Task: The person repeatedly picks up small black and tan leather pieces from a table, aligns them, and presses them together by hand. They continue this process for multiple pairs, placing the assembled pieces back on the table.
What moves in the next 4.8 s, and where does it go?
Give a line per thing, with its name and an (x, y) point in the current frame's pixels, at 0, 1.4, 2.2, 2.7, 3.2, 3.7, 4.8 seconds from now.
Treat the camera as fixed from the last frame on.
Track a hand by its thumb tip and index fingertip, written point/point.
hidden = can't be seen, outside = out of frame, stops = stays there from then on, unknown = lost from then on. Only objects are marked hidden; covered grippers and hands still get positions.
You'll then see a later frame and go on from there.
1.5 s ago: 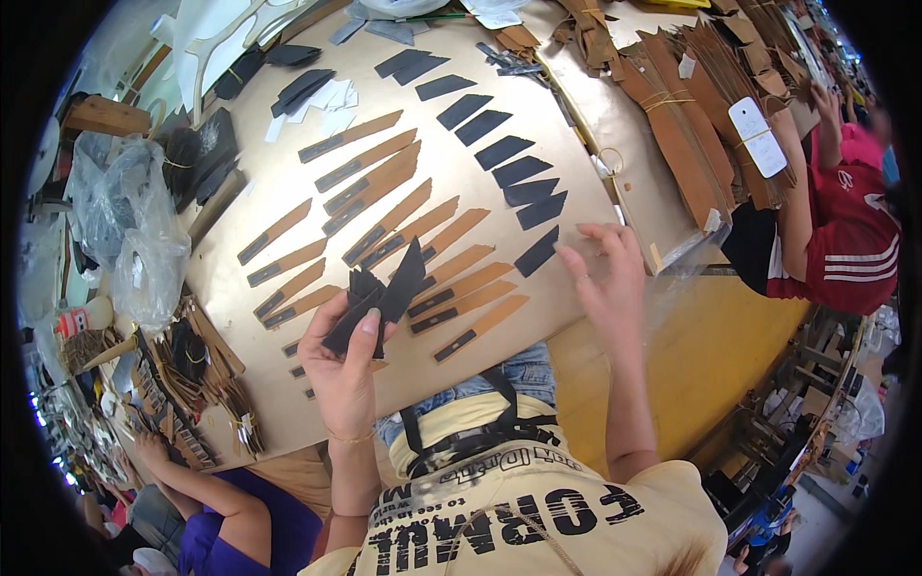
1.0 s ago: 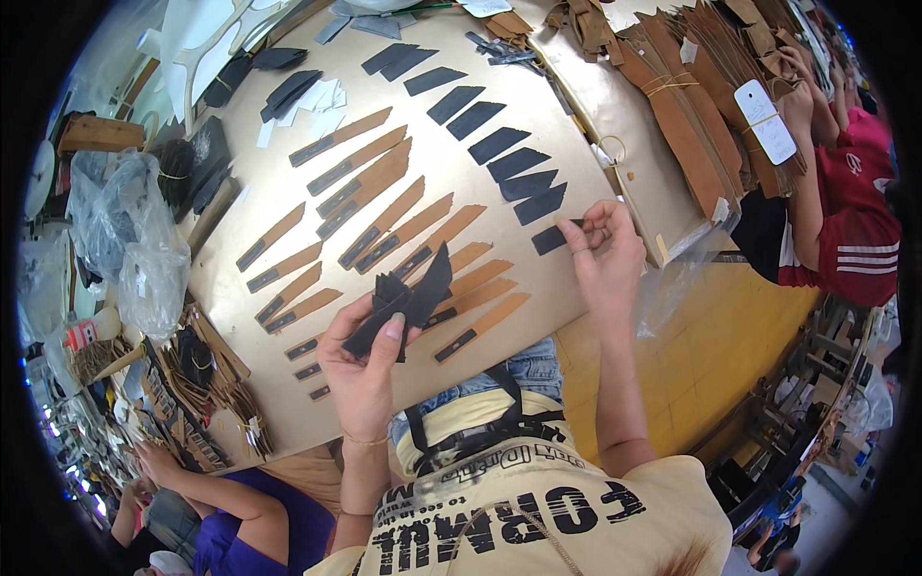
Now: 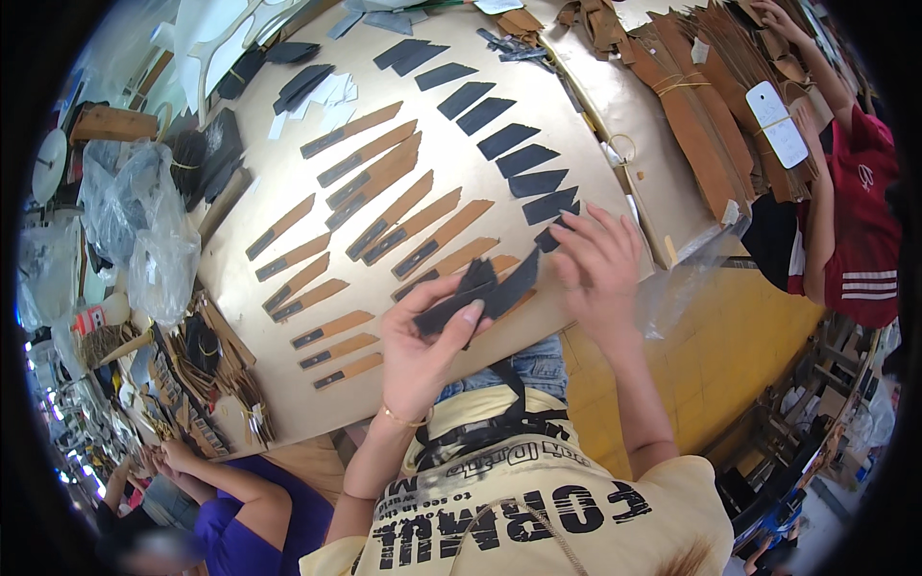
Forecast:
stack of black leather pieces: (473, 295) (541, 300) (529, 305) (549, 317) (529, 317) (318, 209) (298, 50)
black angled leather piece: hidden hidden hidden hidden (631, 294) (621, 280) (619, 278)
left hand: (473, 309)/(469, 277) (518, 309)/(537, 286) (509, 304)/(526, 279) (526, 340)/(541, 298) (520, 330)/(532, 307) (319, 226)/(317, 201) (287, 44)/(293, 39)
right hand: (550, 254)/(557, 229) (539, 333)/(554, 322) (596, 280)/(614, 257) (547, 342)/(561, 315) (632, 292)/(644, 274) (645, 266)/(667, 235) (649, 225)/(661, 202)

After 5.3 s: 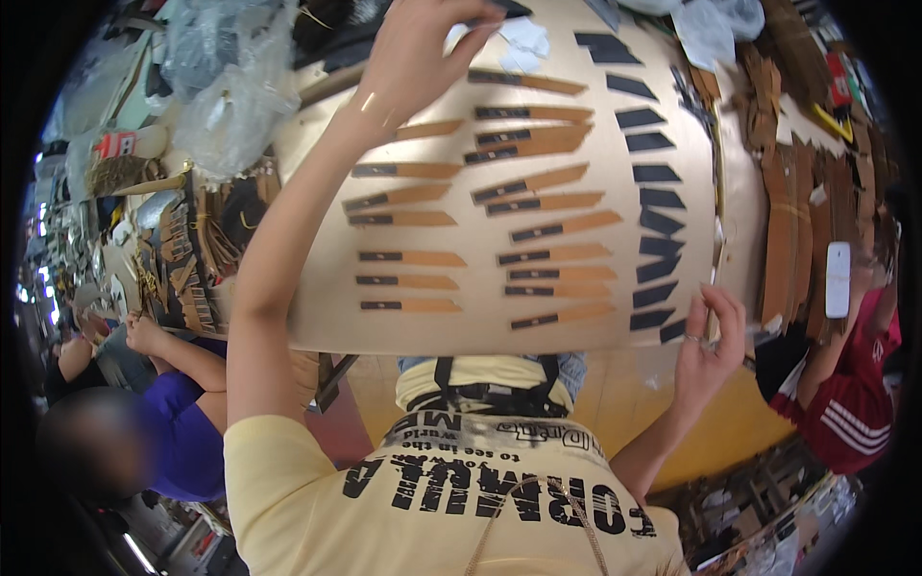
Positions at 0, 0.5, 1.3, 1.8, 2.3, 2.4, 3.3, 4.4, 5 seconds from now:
tan leather strip with black end: (562, 315) (557, 310) (556, 311) (635, 380) (660, 243) (659, 215) (655, 190) (646, 231) (642, 227)
left hand: (492, 37)/(496, 23) (515, 336)/(536, 318) (502, 319)/(525, 309) (569, 372)/(606, 364) (617, 246)/(617, 232) (625, 216)/(620, 207) (623, 188)/(614, 182) (614, 216)/(607, 211) (608, 214)/(604, 209)
right hand: (694, 303)/(703, 289) (572, 343)/(569, 318) (643, 349)/(662, 326) (680, 381)/(671, 326) (683, 247)/(698, 215) (684, 219)/(698, 188) (675, 194)/(697, 164) (666, 242)/(678, 225) (658, 239)/(679, 224)

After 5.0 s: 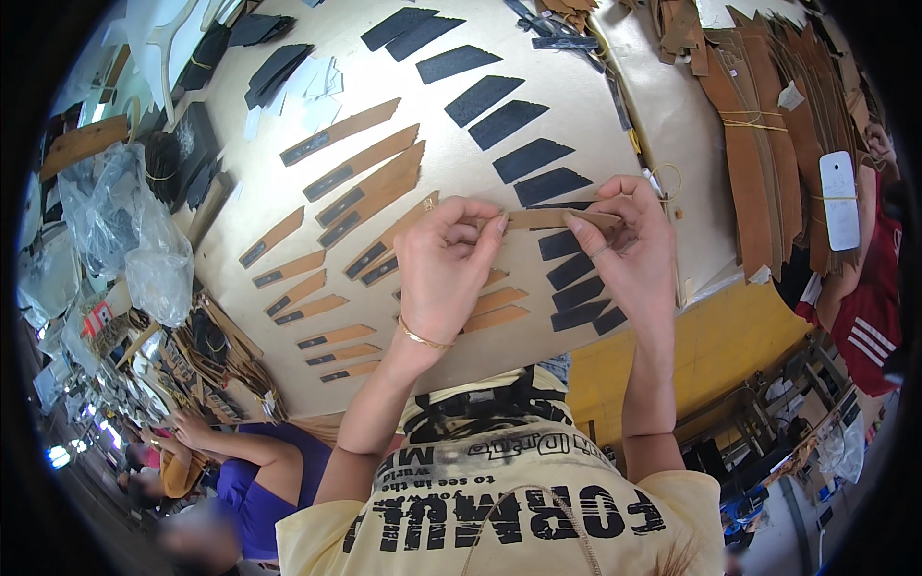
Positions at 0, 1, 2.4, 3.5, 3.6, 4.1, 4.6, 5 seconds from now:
tan leather strip with black end: (547, 217) (551, 217) (561, 215) (552, 213) (560, 210) (560, 209) (566, 203) (568, 200)
left hand: (498, 221)/(494, 215) (503, 247)/(521, 216) (503, 253)/(518, 207) (530, 219)/(531, 181) (527, 234)/(539, 204) (522, 233)/(530, 209) (310, 87)/(312, 80) (511, 227)/(532, 212)
right hand: (575, 221)/(599, 193) (572, 219)/(605, 194) (597, 210)/(637, 190) (562, 204)/(566, 194) (568, 200)/(569, 195) (574, 196)/(578, 200) stops

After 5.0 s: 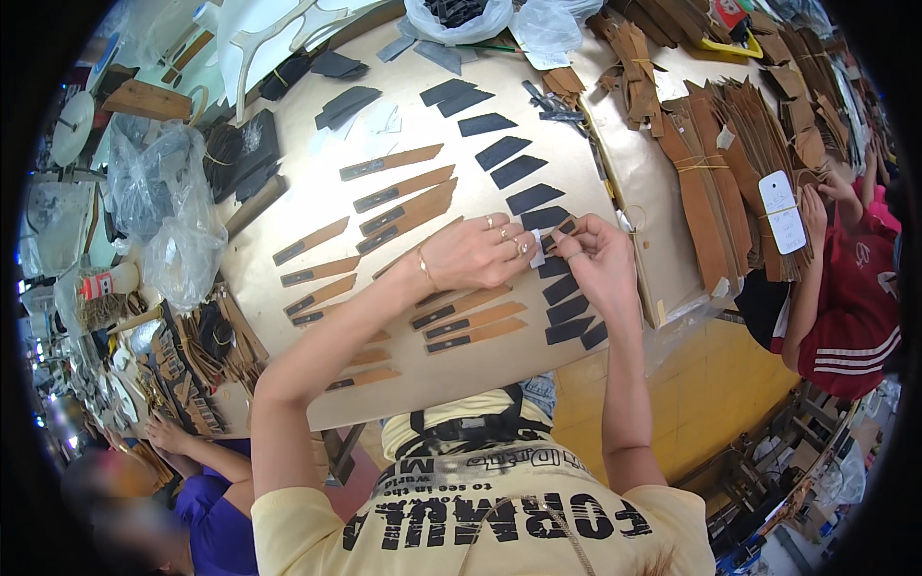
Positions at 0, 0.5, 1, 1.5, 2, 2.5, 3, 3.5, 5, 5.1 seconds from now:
tan leather strip with black end: (559, 233) (554, 241) (543, 245) (592, 238) (288, 397) stops
small white patch: (537, 249) (537, 253) (536, 246) (404, 331) (295, 401) stops
tan leather strip with black end: (477, 336) (477, 336) (477, 336) (477, 336) (477, 336) (485, 339) (547, 312) (545, 289) (545, 265) (546, 265)
left hand: (514, 257)/(531, 245) (515, 256)/(535, 237) (507, 267)/(532, 244) (580, 258)/(574, 245) (279, 376)/(264, 363) (472, 349)/(478, 328) (524, 331)/(526, 309) (510, 312)/(518, 292) (524, 270)/(520, 266) (524, 271)/(520, 267)
right hand: (558, 236)/(565, 245) (556, 253)/(556, 245) (563, 271)/(567, 246) (613, 252)/(618, 221) (537, 329)/(530, 314) (499, 357)/(489, 349) (557, 319)/(577, 256) (574, 268)/(580, 237) (559, 261)/(583, 229) (560, 261)/(584, 228)

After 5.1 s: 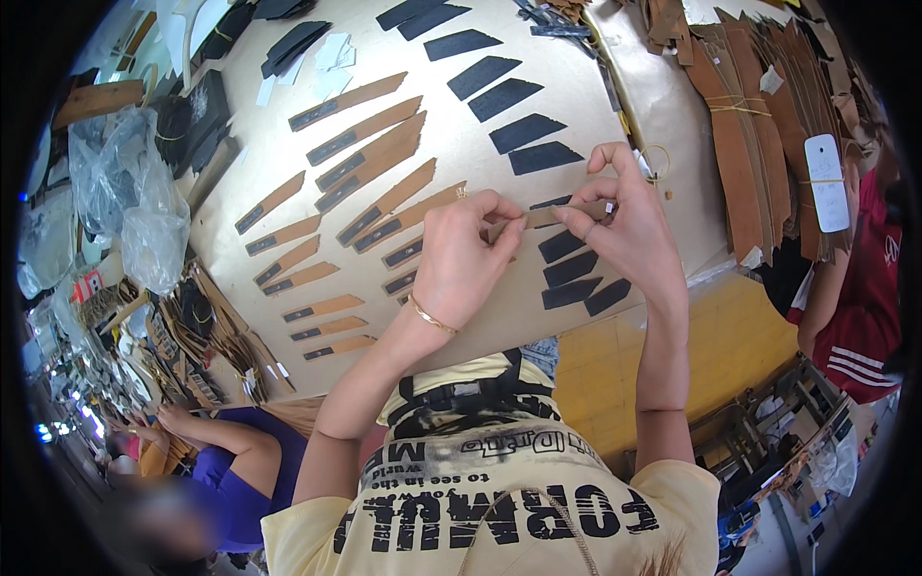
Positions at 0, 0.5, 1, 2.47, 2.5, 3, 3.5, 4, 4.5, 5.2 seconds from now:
tan leather strip with black end: (542, 217) (556, 213) (540, 237) (569, 211) (570, 212) (579, 205) (571, 218) (572, 211) (573, 213) (583, 216)
small white patch: hidden hidden hidden hidden hidden hidden hidden hidden (338, 66) (551, 240)
left hand: (517, 220)/(513, 215) (520, 233)/(524, 224) (516, 244)/(521, 228) (518, 223)/(522, 207) (517, 222)/(523, 205) (527, 211)/(523, 183) (544, 235)/(534, 217) (525, 223)/(529, 204) (340, 60)/(334, 53) (503, 231)/(528, 214)
right hand: (561, 208)/(592, 170) (590, 207)/(618, 170) (555, 257)/(571, 236) (539, 262)/(538, 212) (538, 263)/(537, 212) (566, 207)/(583, 169) (576, 224)/(584, 172) (580, 218)/(588, 169) stops

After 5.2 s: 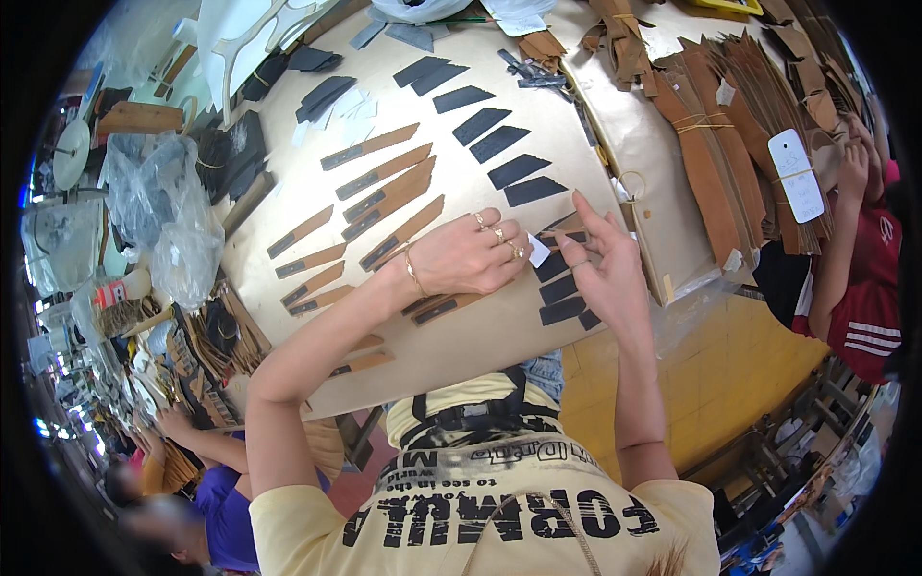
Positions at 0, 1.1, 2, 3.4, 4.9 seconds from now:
black angled leather piece: (552, 266) (552, 266) (552, 266) (561, 258) (532, 244)
tan leather strip with black end: (565, 233) (540, 245) (300, 334) (283, 390) (283, 390)
small white patch: (537, 252) (534, 244) (294, 346) (284, 387) (284, 387)
tan leather strip with black end: (449, 304) (449, 304) (449, 304) (490, 302) (528, 254)
left hand: (504, 258)/(524, 242) (502, 276)/(526, 246) (326, 335)/(313, 320) (476, 307)/(488, 304) (512, 258)/(507, 255)
right hand: (567, 243)/(573, 195) (565, 251)/(572, 206) (569, 244)/(563, 219) (578, 262)/(588, 240) (549, 247)/(552, 236)

